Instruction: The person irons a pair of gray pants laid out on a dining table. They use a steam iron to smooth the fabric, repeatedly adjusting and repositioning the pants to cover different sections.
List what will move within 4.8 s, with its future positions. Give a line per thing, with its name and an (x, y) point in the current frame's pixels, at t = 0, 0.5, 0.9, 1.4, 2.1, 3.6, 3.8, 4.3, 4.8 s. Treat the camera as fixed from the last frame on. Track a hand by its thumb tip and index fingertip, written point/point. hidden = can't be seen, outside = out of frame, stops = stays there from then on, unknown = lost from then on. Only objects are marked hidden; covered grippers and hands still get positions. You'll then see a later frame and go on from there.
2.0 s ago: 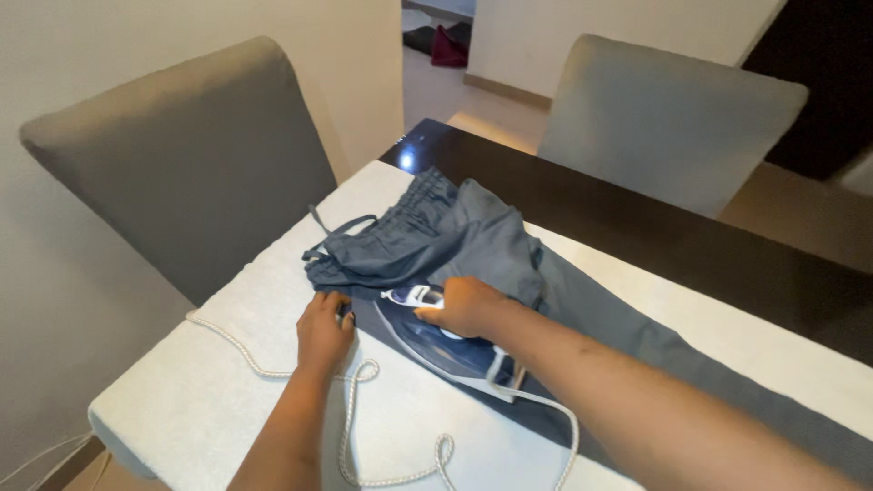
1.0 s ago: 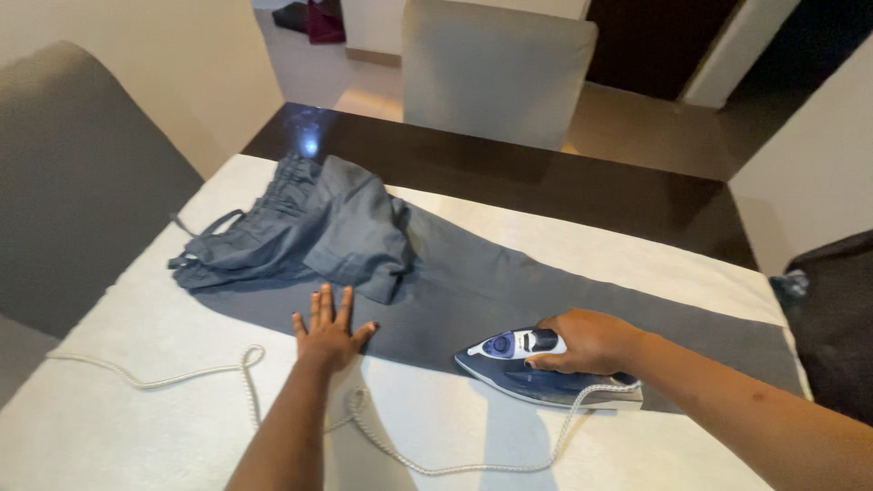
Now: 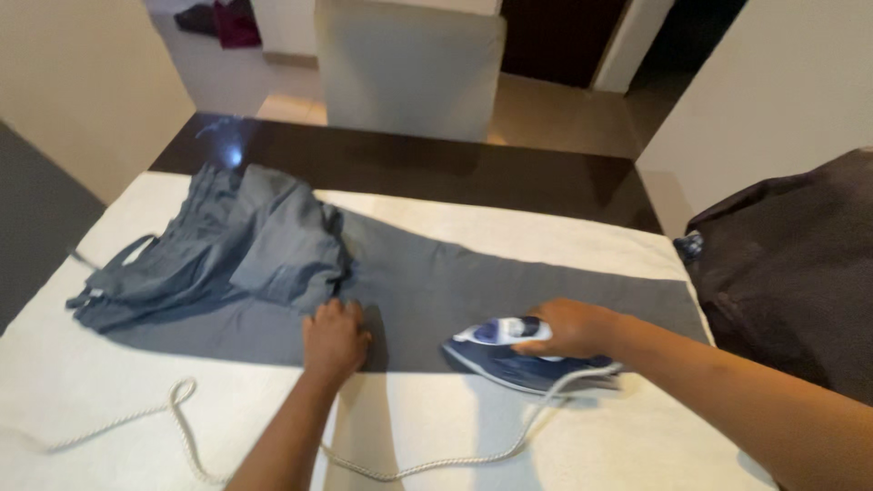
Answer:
blue and white steam iron: (532, 361) (627, 349) (569, 332) (479, 302) (353, 256) (481, 262) (480, 265) (655, 315) (718, 323)
gray drawstring pants: (357, 286) (357, 286) (357, 286) (346, 278) (326, 279) (351, 265) stops
left hand: (366, 336)/(353, 312) (409, 335)/(402, 310) (399, 316)/(398, 290) (322, 245)/(318, 230) (294, 246)/(283, 244) (408, 256)/(406, 227) (410, 256)/(406, 227) (438, 259)/(427, 227) (485, 268)/(474, 252)
right hand: (519, 352)/(529, 325) (614, 329)/(627, 305) (558, 305)/(566, 283) (461, 285)/(463, 261) (325, 217)/(350, 203) (465, 237)/(481, 218) (465, 239)/(484, 218) (644, 284)/(665, 267) (707, 282)/(734, 278)

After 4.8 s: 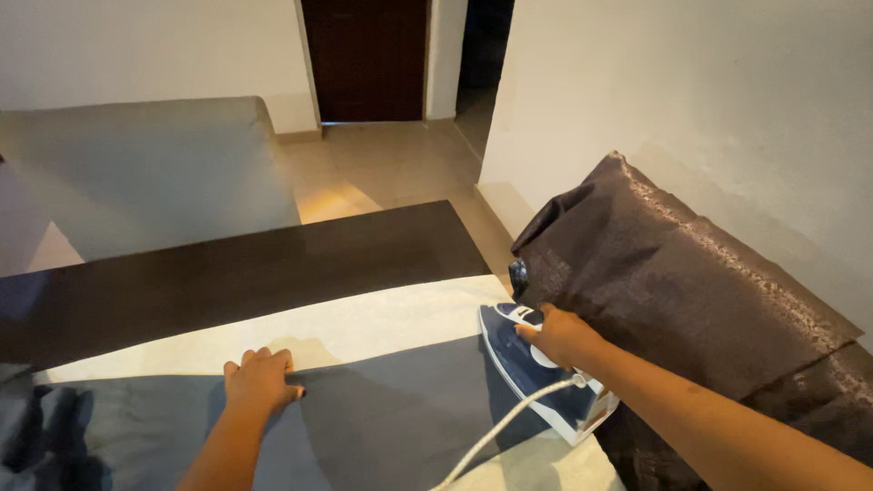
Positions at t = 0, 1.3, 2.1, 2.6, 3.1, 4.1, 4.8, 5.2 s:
blue and white steam iron: (543, 370) (497, 370) (341, 385) (295, 387) (309, 428) (377, 433) (466, 426) (518, 401)
gray drawstring pants: (123, 450) (123, 450) (137, 479) outside stops
left hand: (305, 396)/(288, 381) (272, 389)/(265, 386) (232, 378)/(235, 382) (188, 418)/(185, 387) (196, 456)/(170, 419) outside outside (340, 387)/(336, 384)
right hand: (518, 334)/(544, 316) (491, 363)/(490, 336) (319, 376)/(333, 344) (270, 380)/(283, 342) (273, 412)/(306, 380) (343, 422)/(371, 391) (436, 413)/(460, 374) (499, 385)/(517, 356)

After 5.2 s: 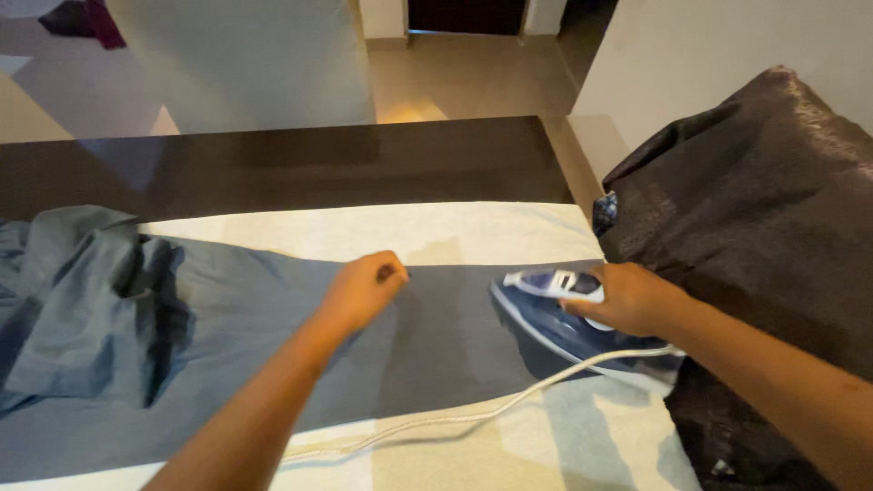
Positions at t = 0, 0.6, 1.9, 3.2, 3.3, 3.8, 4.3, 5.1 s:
blue and white steam iron: (584, 327) (600, 306) (614, 302) (291, 300) (287, 289) (259, 289) (254, 279) (219, 301)
gray drawstring pants: (188, 342) (188, 342) (188, 342) (188, 342) (188, 342) (188, 342) (187, 342) (152, 330)
left hand: (406, 275)/(403, 273) (359, 299)/(369, 272) (343, 295)/(348, 255) (200, 296)/(227, 259) (191, 300)/(222, 259) (186, 295)/(194, 251) (189, 287)/(198, 253) (101, 294)/(79, 283)
right hand: (567, 307)/(592, 284) (575, 274)/(608, 260) (602, 279)/(618, 264) (261, 285)/(291, 259) (252, 274)/(288, 252) (222, 265)/(265, 243) (211, 257)/(253, 234) (176, 272)/(218, 256)

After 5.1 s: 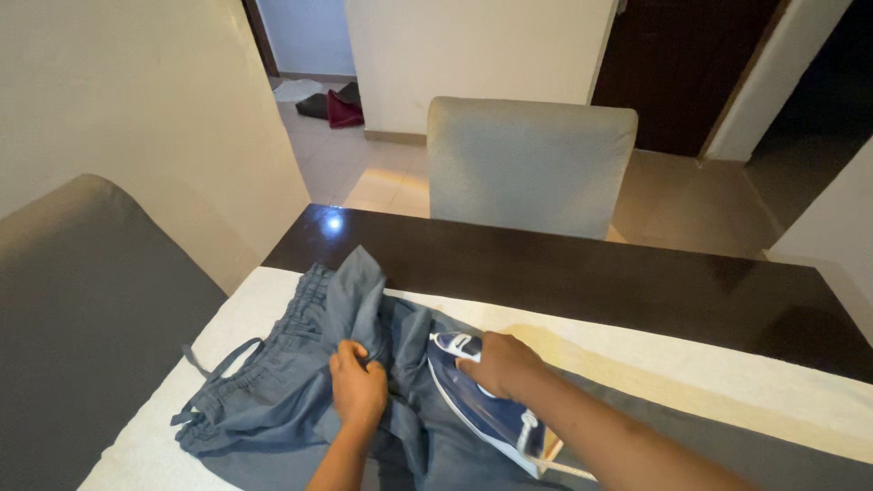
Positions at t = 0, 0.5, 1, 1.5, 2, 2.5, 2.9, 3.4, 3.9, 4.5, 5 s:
blue and white steam iron: (487, 402) (492, 408) (465, 357) (461, 349) (440, 336) (413, 323) (382, 294) (360, 277) (379, 292) (478, 345) (420, 311)
gray drawstring pants: (416, 412) (417, 411) (406, 385) (399, 381) (390, 377) (381, 372) (384, 369) (382, 360) (402, 377) (425, 388) (432, 388)
left hand: (374, 361)/(361, 346) (423, 337)/(415, 313) (377, 342)/(384, 316) (370, 325)/(369, 320) (342, 287)/(351, 275) (327, 261)/(329, 260) (311, 272)/(287, 265) (300, 268)/(303, 273) (304, 270)/(301, 275) (308, 271)/(295, 278) (310, 267)/(291, 282)
right hand: (459, 364)/(485, 353) (459, 371)/(481, 359) (439, 326)/(460, 317) (433, 318)/(455, 305) (416, 316)/(435, 291) (387, 300)/(407, 277) (353, 273)/(375, 253) (333, 260)/(354, 242) (350, 271)/(382, 266) (452, 320)/(480, 311) (397, 293)/(413, 268)

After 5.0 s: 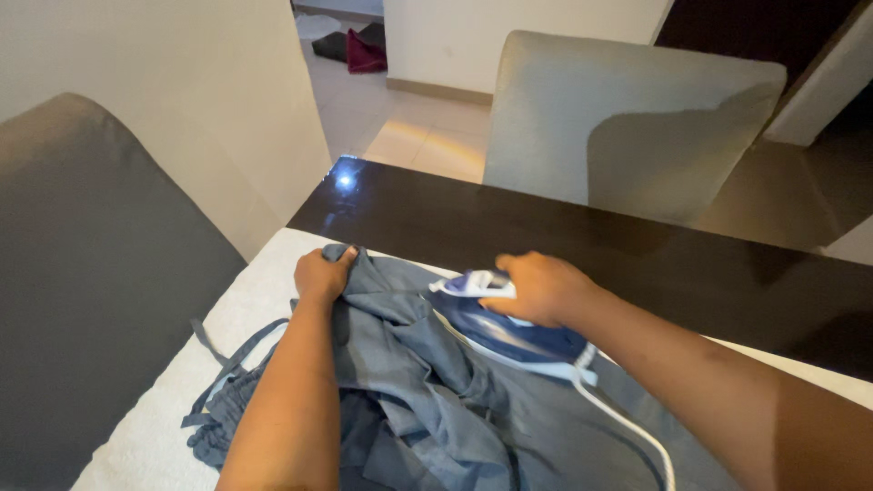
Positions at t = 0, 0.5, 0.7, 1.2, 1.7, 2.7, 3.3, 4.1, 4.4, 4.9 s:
blue and white steam iron: (513, 329) (449, 286) (466, 304) (606, 452) (634, 454) outside outside outside outside outside
gray drawstring pants: (498, 402) (500, 403) (502, 403) (489, 415) (499, 419) (537, 461) (546, 455) stops
left hand: (356, 248)/(330, 262) (359, 248)/(330, 257) (358, 249)/(326, 253) (387, 276)/(360, 246) (424, 322)/(436, 314) (501, 346)/(493, 320) outside/(553, 425) outside/(562, 416) (567, 474)/(553, 413) outside/(712, 478)
right hand: (486, 305)/(501, 269) (422, 267)/(432, 235) (433, 284)/(444, 259) (582, 421)/(581, 366) (607, 416)/(622, 372) outside/(727, 467) outside (764, 472)/(773, 416) outside outside

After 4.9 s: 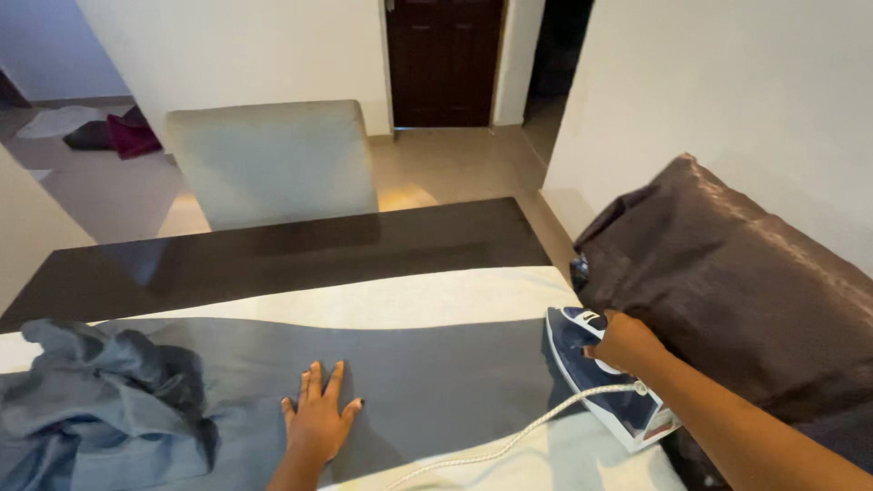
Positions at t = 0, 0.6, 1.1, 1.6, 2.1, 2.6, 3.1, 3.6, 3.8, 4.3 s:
blue and white steam iron: (607, 375) (556, 405) (278, 456) outside outside outside outside outside outside outside
gray drawstring pants: (232, 406) (232, 406) (232, 406) (190, 380) stops
left hand: (355, 404)/(335, 366) (309, 459)/(287, 421) outside/(151, 454) outside outside outside outside outside outside outside
right hand: (581, 355)/(601, 322) (529, 391)/(524, 355) (298, 425)/(303, 400) (61, 489)/(81, 442) outside outside outside/(83, 481) outside outside outside/(27, 458)

